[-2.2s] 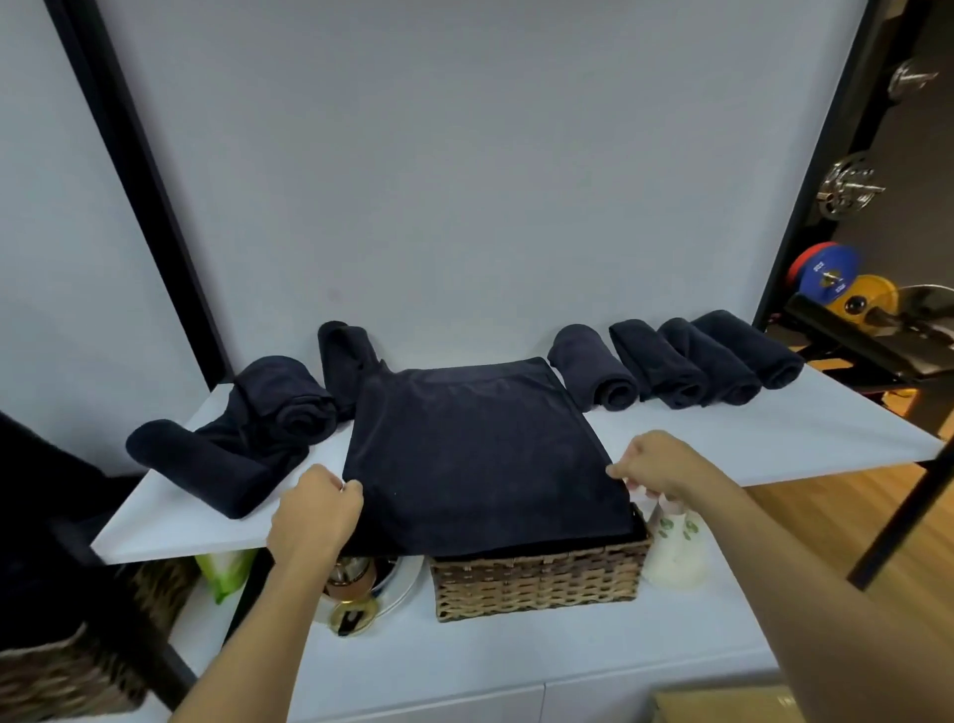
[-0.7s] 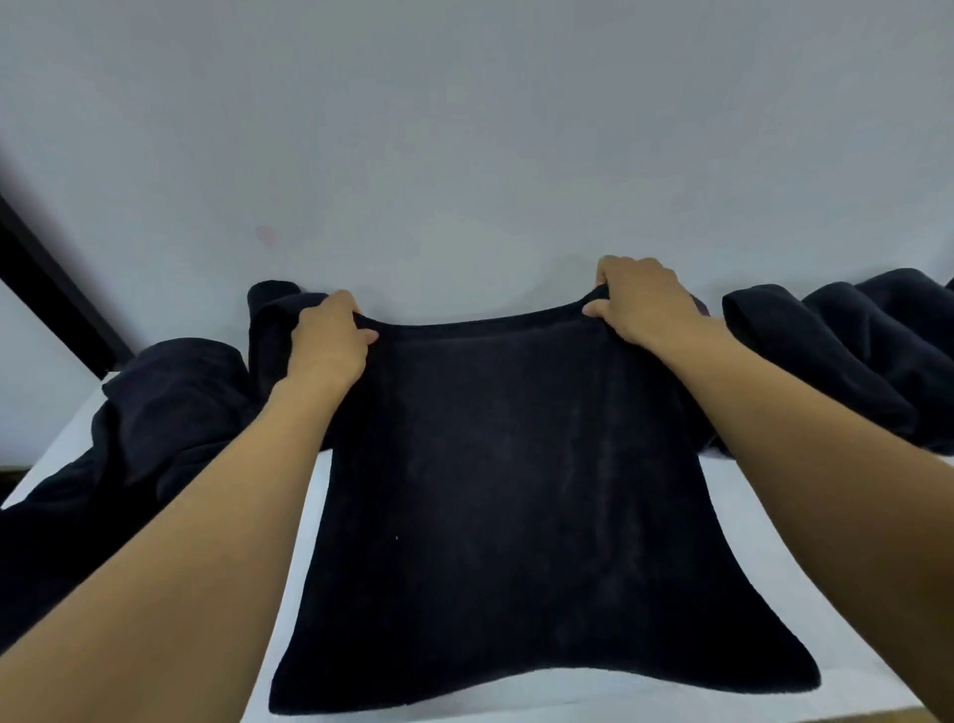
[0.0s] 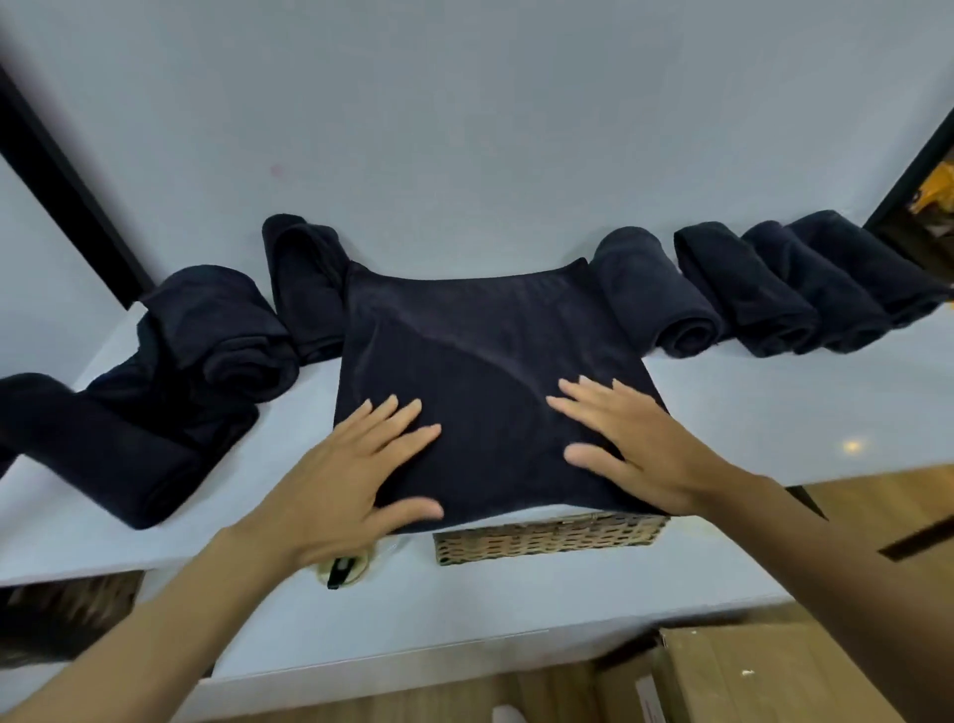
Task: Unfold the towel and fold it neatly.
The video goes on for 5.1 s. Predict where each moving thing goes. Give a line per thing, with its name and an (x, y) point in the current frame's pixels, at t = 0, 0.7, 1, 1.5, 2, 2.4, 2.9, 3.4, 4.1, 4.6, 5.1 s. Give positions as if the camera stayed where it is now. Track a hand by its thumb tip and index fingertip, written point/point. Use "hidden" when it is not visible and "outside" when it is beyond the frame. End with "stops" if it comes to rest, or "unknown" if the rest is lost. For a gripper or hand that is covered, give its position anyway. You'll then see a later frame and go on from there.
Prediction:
dark navy towel with white logo: (489, 395) (505, 382) (498, 212) (504, 124) (505, 463) (496, 348) (486, 350) (486, 376) (449, 479) (472, 453) (518, 425)
left hand: (440, 509)/(440, 426) (277, 408)/(300, 406) (259, 108)/(271, 96) (146, 81)/(153, 52) (275, 569)/(293, 577) (340, 273)/(338, 270) (492, 378)/(471, 332) (332, 441)/(369, 408) (320, 420)/(251, 398) (366, 345)/(368, 326) (485, 330)/(469, 296)
right hand: (568, 450)/(546, 397) (744, 379)/(719, 382) (718, 81)/(690, 71) (876, 78)/(871, 35) (763, 538)/(743, 548) (649, 268)/(642, 265) (504, 340)/(502, 311) (612, 457)/(604, 455) (466, 540)/(501, 528) (462, 346)/(476, 353) (546, 315)/(543, 277)

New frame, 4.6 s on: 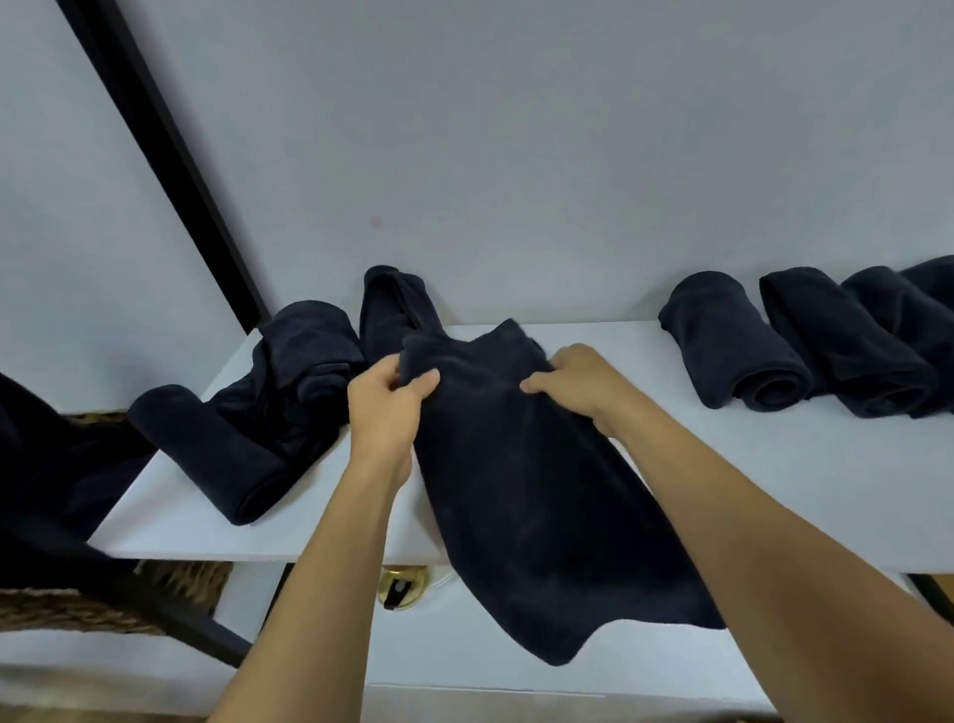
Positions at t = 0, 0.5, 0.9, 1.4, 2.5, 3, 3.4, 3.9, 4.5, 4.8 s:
dark navy towel with white logo: (529, 492) (581, 466) (579, 484) (586, 511) (581, 498) (580, 475) (572, 462) (567, 447) (556, 419) (568, 408)
left hand: (436, 380)/(440, 363) (551, 371)/(537, 337) (569, 640)/(554, 523) (516, 603)/(487, 602) (508, 531)/(492, 585) (559, 554)/(536, 525) (534, 496)/(541, 500) (546, 520)/(522, 466) (527, 416)/(510, 437) (530, 465)/(528, 413)
right hand: (526, 386)/(539, 393) (614, 359)/(612, 321) (670, 521)/(620, 492) (669, 606)/(703, 595) (669, 557)/(675, 559) (622, 557)/(601, 530) (607, 485)/(593, 473) (602, 474)/(588, 455) (590, 464)/(582, 428) (579, 410)/(574, 409)

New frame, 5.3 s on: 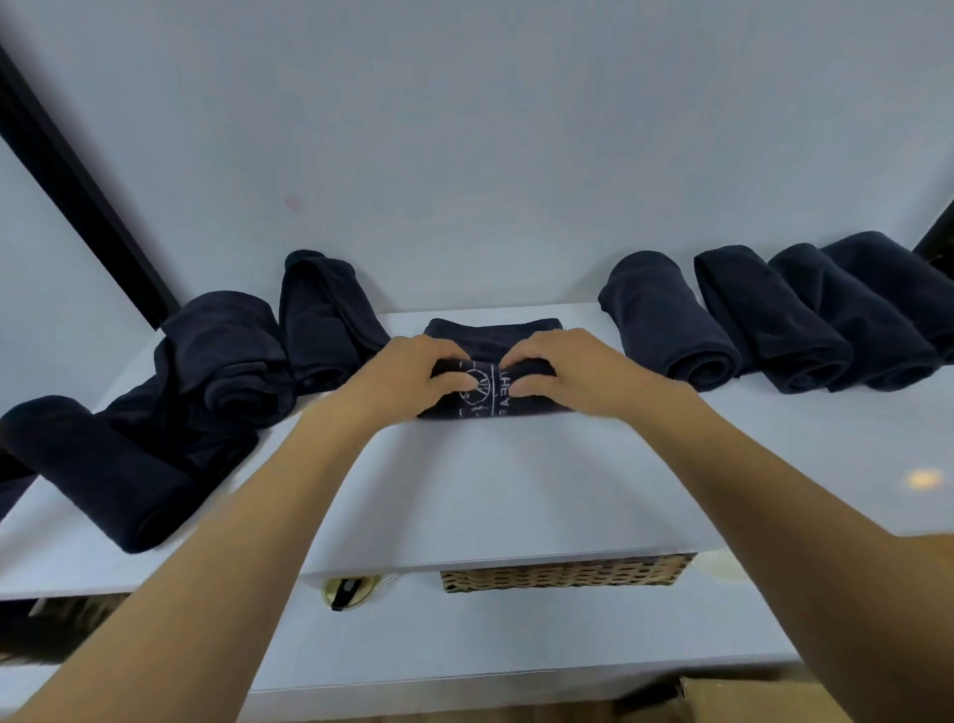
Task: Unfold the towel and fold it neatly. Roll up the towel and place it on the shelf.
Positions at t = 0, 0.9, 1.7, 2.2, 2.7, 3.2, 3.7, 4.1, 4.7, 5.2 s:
dark navy towel with white logo: (492, 379) (491, 327) (550, 288) (639, 276) (640, 276) (640, 307) stops
dark navy towel with white logo: (328, 321) (328, 321) (328, 321) (328, 321) (328, 321) (328, 321) (321, 305) (425, 274) (460, 302) (492, 321)
left hand: (476, 376)/(472, 363) (485, 369)/(481, 319) (547, 298)/(540, 285) (633, 289)/(625, 278) (634, 286)/(621, 286) (532, 285)/(535, 287) (345, 338)/(346, 321) outside/(370, 10) outside (532, 25)/(532, 85)
right hand: (507, 382)/(496, 366) (498, 333)/(496, 328) (563, 301)/(580, 280) (647, 283)/(671, 266) (646, 288)/(654, 255) (527, 316)/(519, 276) (375, 331)/(378, 341) outside outside outside

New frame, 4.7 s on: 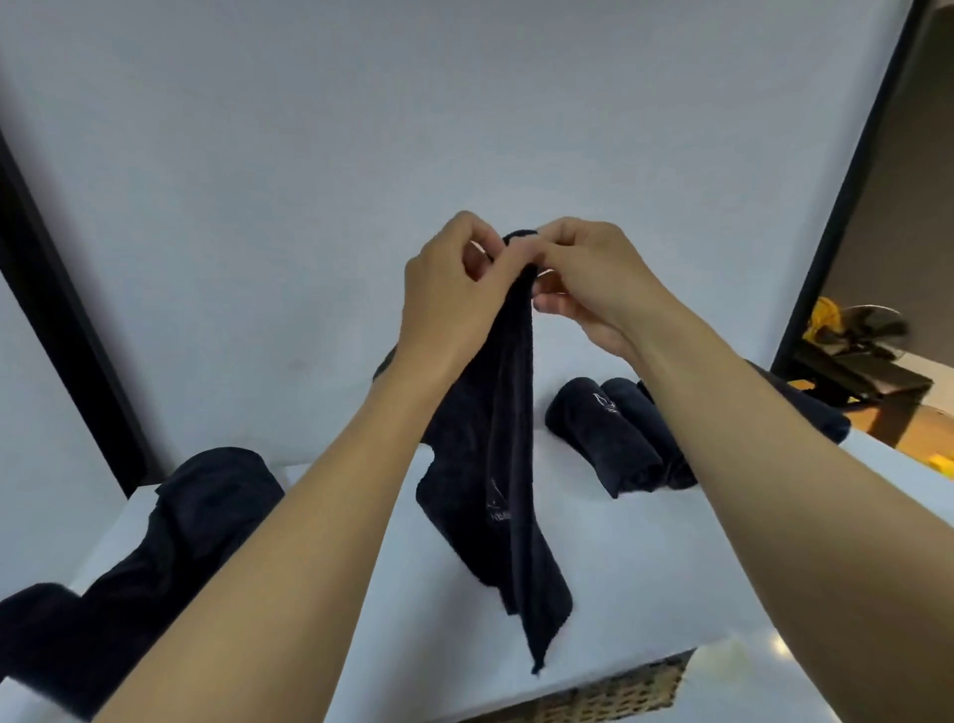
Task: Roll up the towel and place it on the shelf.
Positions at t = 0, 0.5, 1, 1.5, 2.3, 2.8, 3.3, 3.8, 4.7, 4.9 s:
dark navy towel with white logo: (489, 447) (512, 459) (525, 463) (509, 440) (499, 404) (509, 387) (521, 374) (469, 205) (549, 486) (527, 584)
left hand: (526, 236)/(500, 258) (532, 273)/(530, 301) (528, 291)/(528, 308) (512, 263)/(496, 274) (501, 275)/(487, 277) (502, 286)/(487, 257) (340, 265)/(366, 267) outside (316, 326)/(319, 372) (285, 506)/(302, 547)
right hand: (511, 249)/(521, 253) (519, 237)/(537, 246) (522, 257)/(546, 260) (594, 267)/(577, 268) (538, 264)/(520, 260) (524, 251)/(492, 242) (603, 229)/(607, 232) outside (809, 353)/(805, 373) (727, 453)/(732, 478)

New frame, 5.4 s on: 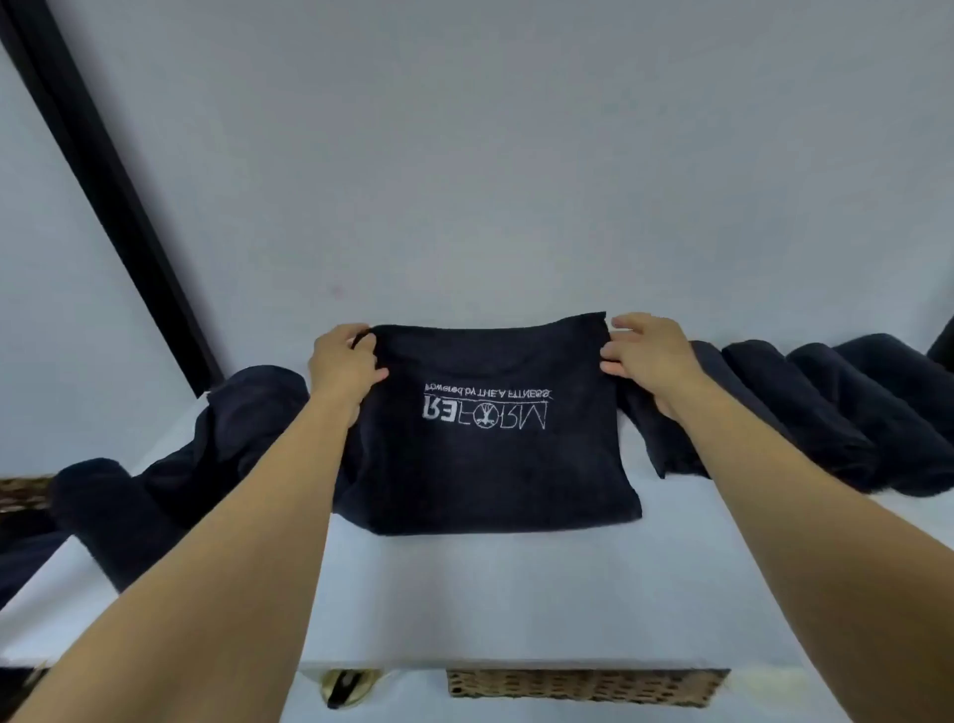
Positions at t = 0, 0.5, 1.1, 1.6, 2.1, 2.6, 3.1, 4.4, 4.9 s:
dark navy towel with white logo: (489, 429) (474, 458) (465, 389) (480, 250) (491, 348) (533, 627) (526, 577) (524, 503) (477, 331)
left hand: (371, 338)/(366, 328) (379, 491)/(341, 475) (314, 359)/(304, 368) (325, 120)/(310, 100) (250, 206)/(252, 186) (313, 700)/(343, 669) (362, 528)/(331, 522) (423, 373)/(419, 374) (344, 180)/(338, 175)
right hand: (611, 352)/(609, 328) (578, 474)/(617, 470) (658, 315)/(675, 331) (662, 97)/(663, 112) (771, 272)/(760, 271) outside (600, 473)/(600, 443) (587, 385)/(592, 386) (627, 203)/(633, 200)

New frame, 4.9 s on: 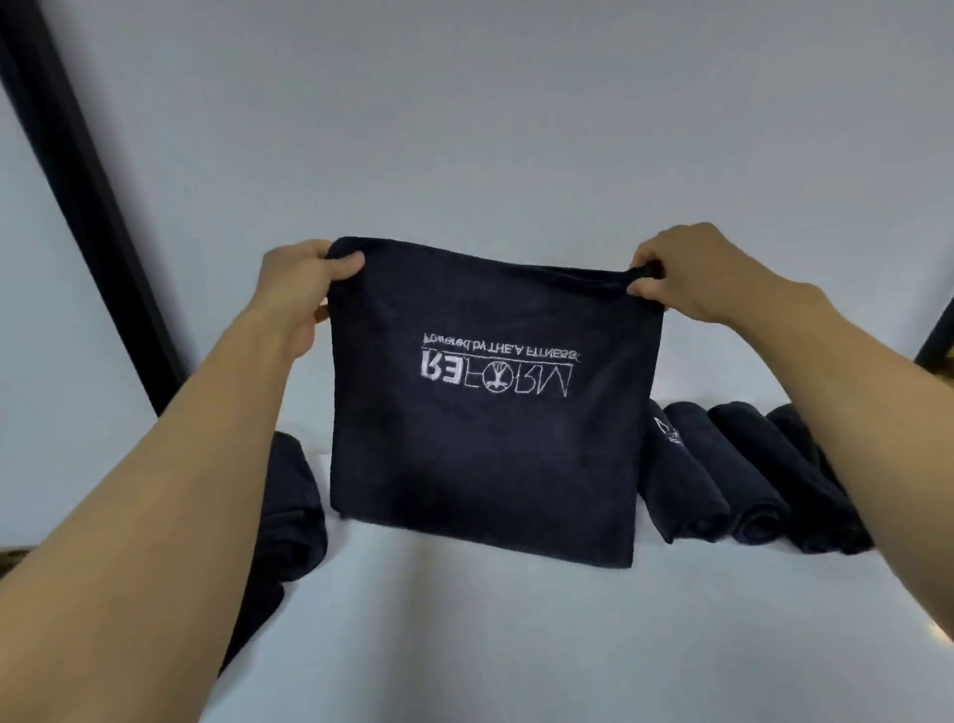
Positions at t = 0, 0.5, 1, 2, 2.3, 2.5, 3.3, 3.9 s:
dark navy towel with white logo: (492, 402) (518, 487) (487, 662) (484, 546) (507, 563) (497, 590) (522, 625) (519, 661)
left hand: (366, 258)/(361, 254) (328, 506)/(313, 479) outside (431, 543)/(401, 502) (366, 576)/(393, 553) (363, 519)/(386, 474) (468, 532)/(448, 494) outside
right hand: (631, 285)/(635, 281) (693, 476)/(691, 475) (713, 713)/(713, 722) (530, 489)/(527, 464) (569, 530)/(590, 522) (585, 624)/(610, 626) (613, 677)/(659, 707) outside/(612, 720)

